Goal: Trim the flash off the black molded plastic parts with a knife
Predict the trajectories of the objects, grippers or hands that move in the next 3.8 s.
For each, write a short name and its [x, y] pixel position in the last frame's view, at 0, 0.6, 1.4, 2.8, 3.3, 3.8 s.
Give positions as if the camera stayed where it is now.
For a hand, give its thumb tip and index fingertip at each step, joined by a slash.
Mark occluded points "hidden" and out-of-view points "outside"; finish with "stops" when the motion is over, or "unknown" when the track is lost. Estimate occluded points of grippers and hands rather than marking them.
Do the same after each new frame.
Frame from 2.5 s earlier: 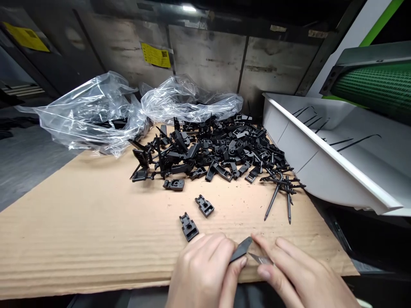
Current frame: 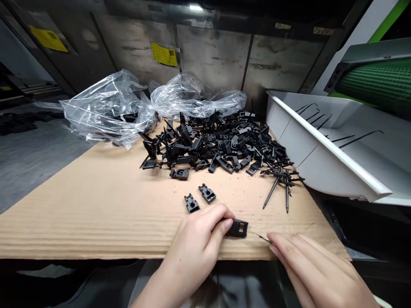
small metal trimming knife: hidden [251, 230] [250, 239] hidden hidden [256, 232]
left hand: [227, 220]/[232, 233] [229, 220]/[234, 233] [227, 223]/[232, 237] [241, 230]/[248, 233] [247, 228]/[251, 238] [246, 229]/[251, 238]

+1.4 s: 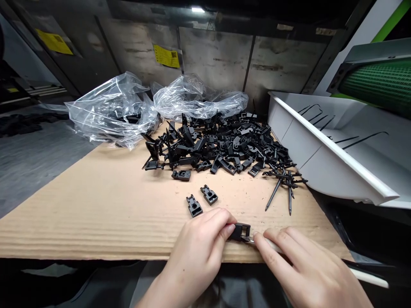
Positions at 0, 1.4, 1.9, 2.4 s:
small metal trimming knife: [253, 241] hidden hidden [259, 234]
left hand: [229, 225]/[235, 239] [244, 232]/[251, 235] [250, 230]/[254, 241] [249, 231]/[254, 241]

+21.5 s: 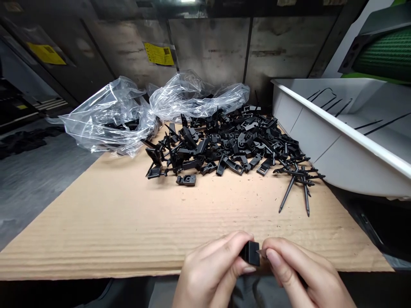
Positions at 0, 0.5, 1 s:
black plastic buckle part: [250, 252] [246, 242] [250, 256]
left hand: [244, 263]/[255, 243] [242, 249]/[253, 233] [254, 267]/[265, 256]

